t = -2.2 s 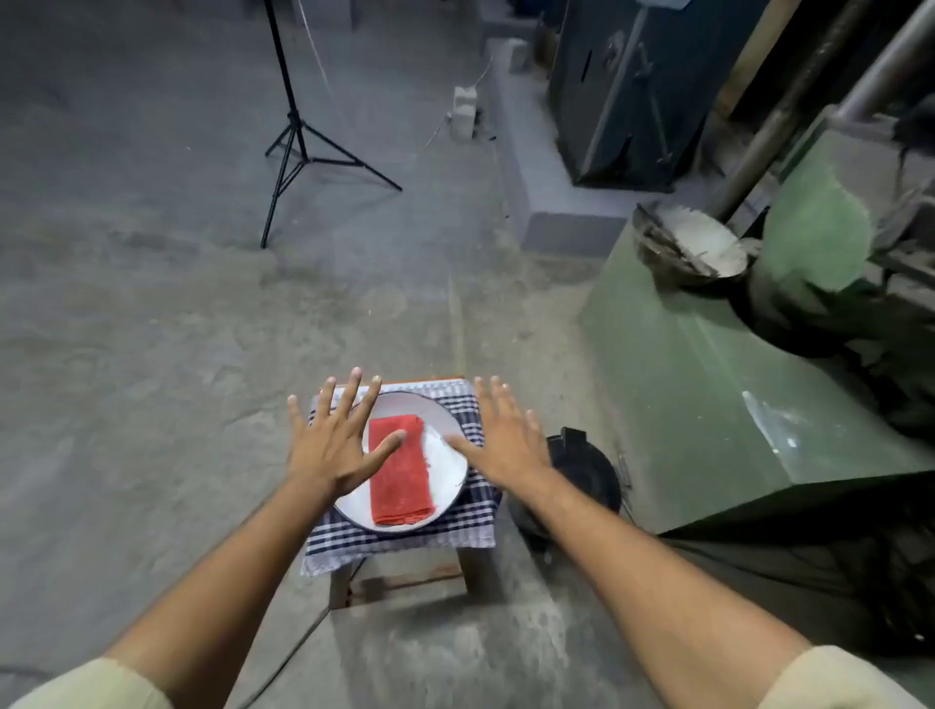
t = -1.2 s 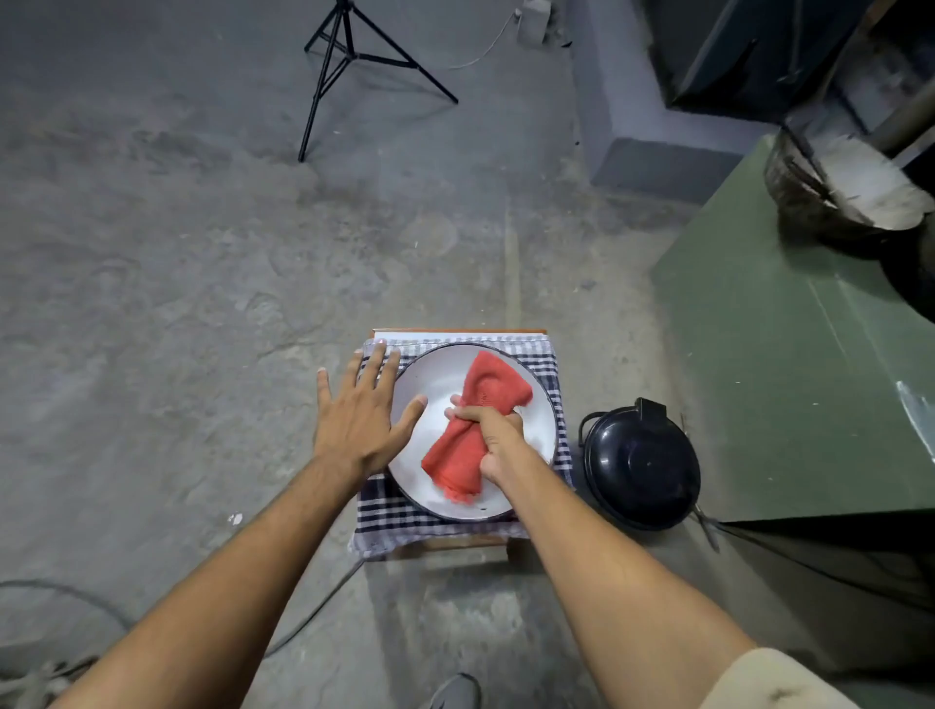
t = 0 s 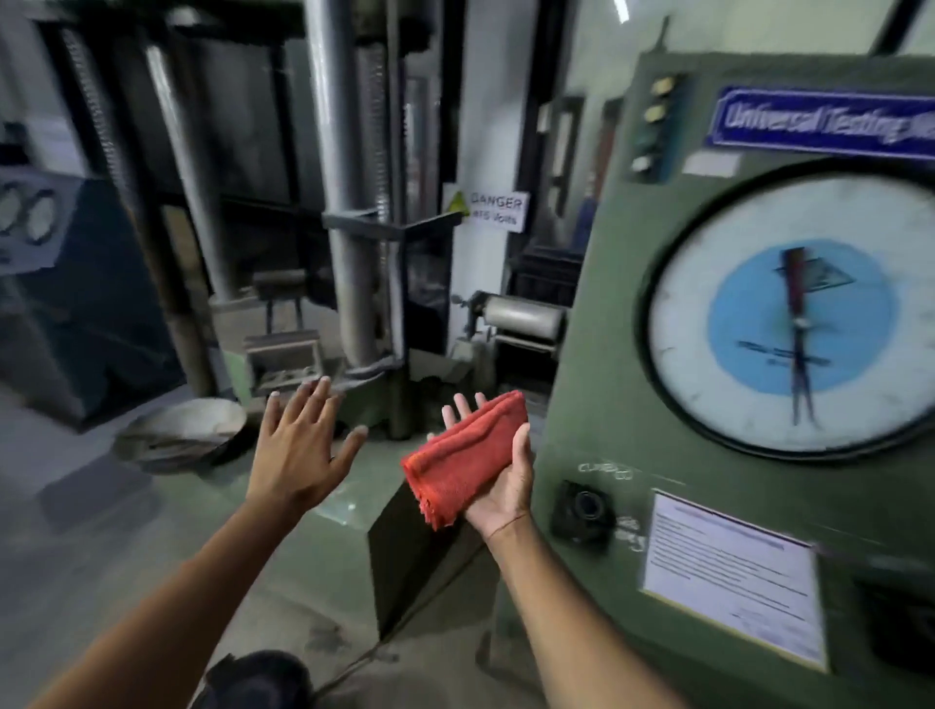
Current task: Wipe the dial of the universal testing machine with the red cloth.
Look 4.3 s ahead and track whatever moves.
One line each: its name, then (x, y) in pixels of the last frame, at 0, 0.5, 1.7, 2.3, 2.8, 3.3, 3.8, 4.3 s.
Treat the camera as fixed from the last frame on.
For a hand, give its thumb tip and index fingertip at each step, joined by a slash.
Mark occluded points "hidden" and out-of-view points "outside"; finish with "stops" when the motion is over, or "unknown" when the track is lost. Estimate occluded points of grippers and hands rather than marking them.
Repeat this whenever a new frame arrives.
folded red cloth: (465, 459) (817, 383) outside (897, 272) (880, 255) (867, 262) (857, 255) (828, 245)
left hand: (363, 428)/(333, 396) (716, 347)/(670, 296) (739, 268)/(724, 220) (746, 267)/(730, 216) (756, 259)/(738, 208) (749, 272)/(735, 212) (749, 275)/(735, 213) (750, 277)/(725, 212)
right hand: (506, 417)/(473, 401) (875, 342)/(782, 331) (898, 261)/outside (825, 283)/(881, 233) (818, 278)/(836, 224) (808, 290)/(815, 235) (804, 285)/(811, 227) (763, 268)/(775, 216)

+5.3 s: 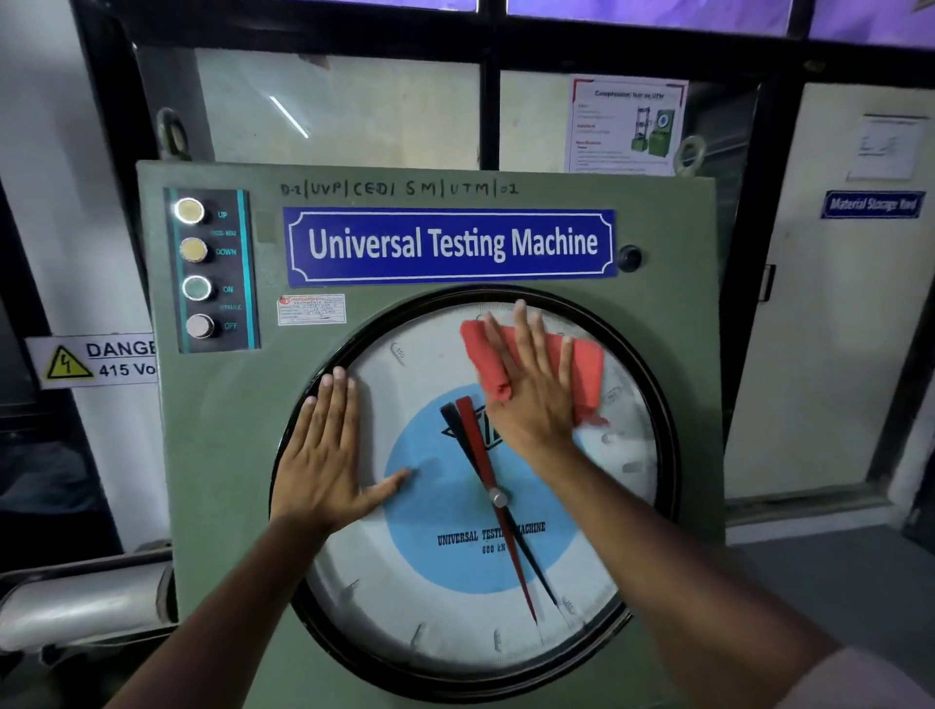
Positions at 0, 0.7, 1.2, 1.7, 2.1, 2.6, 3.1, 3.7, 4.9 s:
folded red cloth: (533, 368) (526, 386) (546, 380) (625, 438) (563, 374) (575, 378) (633, 508) (604, 433) (573, 396)
left hand: (405, 461)/(341, 378) (407, 462)/(345, 379) (431, 430)/(392, 329) (447, 415)/(425, 317) (447, 416)/(428, 317) (448, 417)/(430, 318) (447, 416)/(428, 317) (450, 417)/(431, 317) (419, 447)/(358, 368)
right hand: (476, 387)/(486, 323) (468, 411)/(482, 341) (492, 382)/(513, 326) (570, 415)/(612, 379) (506, 365)/(551, 314) (511, 347)/(570, 315) (587, 464)/(642, 447) (553, 429)/(585, 373) (524, 391)/(554, 335)

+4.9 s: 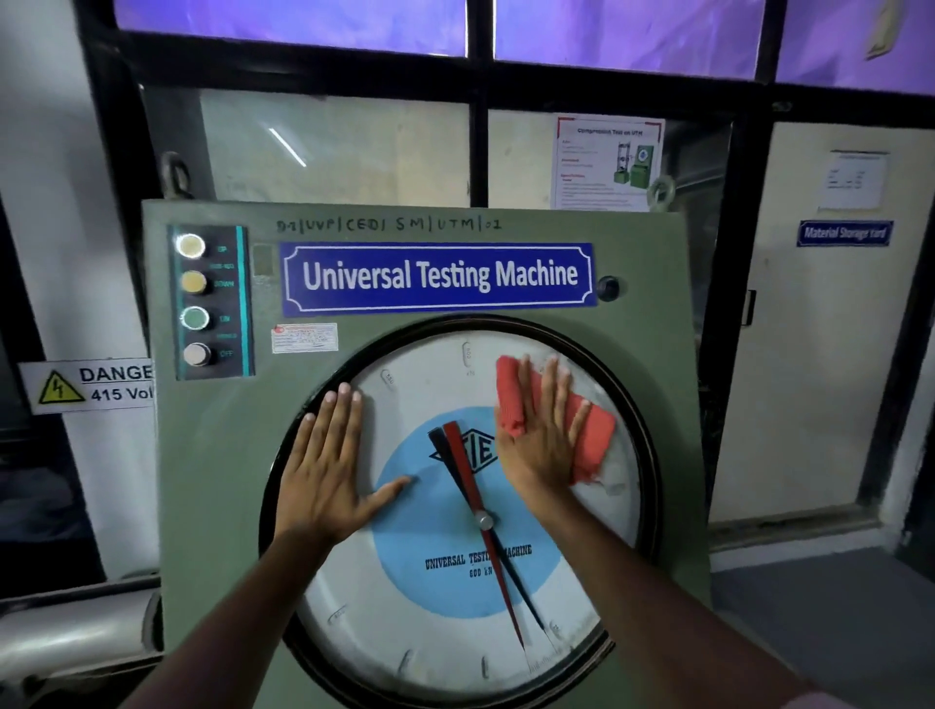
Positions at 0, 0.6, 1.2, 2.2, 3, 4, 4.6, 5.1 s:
folded red cloth: (554, 418) (499, 330) (488, 327) (475, 336) (647, 448) (512, 399) (530, 363) (257, 371)
left hand: (404, 469)/(346, 393) (400, 467)/(337, 396) (384, 463)/(328, 385) (417, 442)/(376, 360) (417, 443)/(376, 358) (413, 442)/(372, 357) (414, 428)/(375, 344) (91, 483)/outside
right hand: (506, 413)/(534, 360) (447, 318)/(472, 263) (437, 319)/(458, 278) (424, 344)/(437, 292) (610, 424)/(657, 407) (463, 409)/(488, 346) (510, 370)/(535, 325) (222, 379)/(236, 312)

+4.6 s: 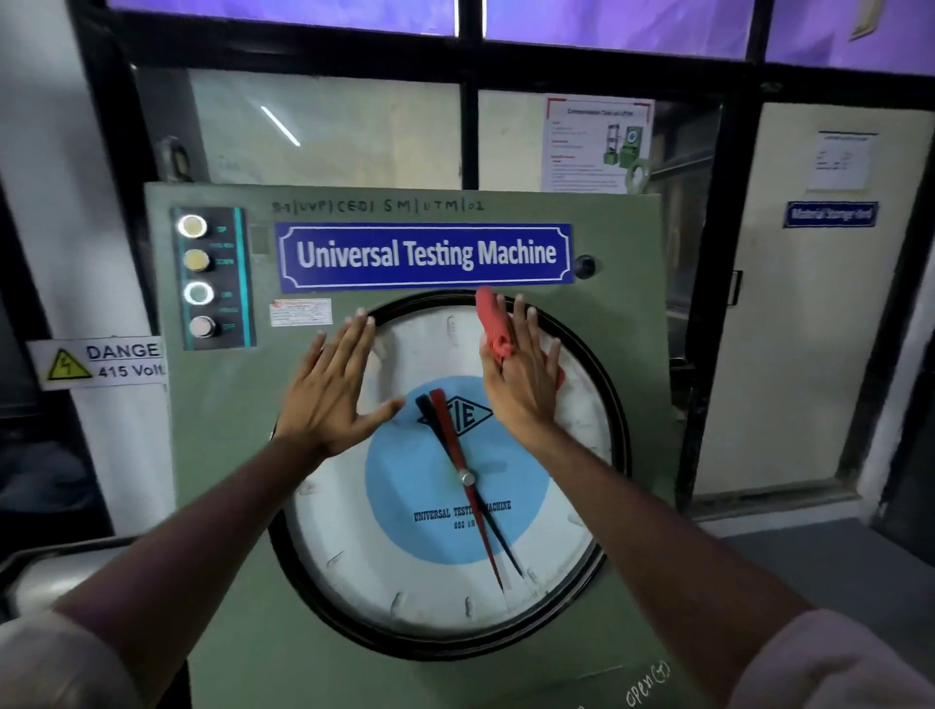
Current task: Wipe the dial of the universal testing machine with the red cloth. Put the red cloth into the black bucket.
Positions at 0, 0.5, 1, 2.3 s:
folded red cloth: (507, 336) (255, 339) outside hidden
left hand: (400, 394)/(363, 318) (116, 432)/outside unknown
right hand: (488, 343)/(512, 301) (225, 346)/(235, 287) outside unknown

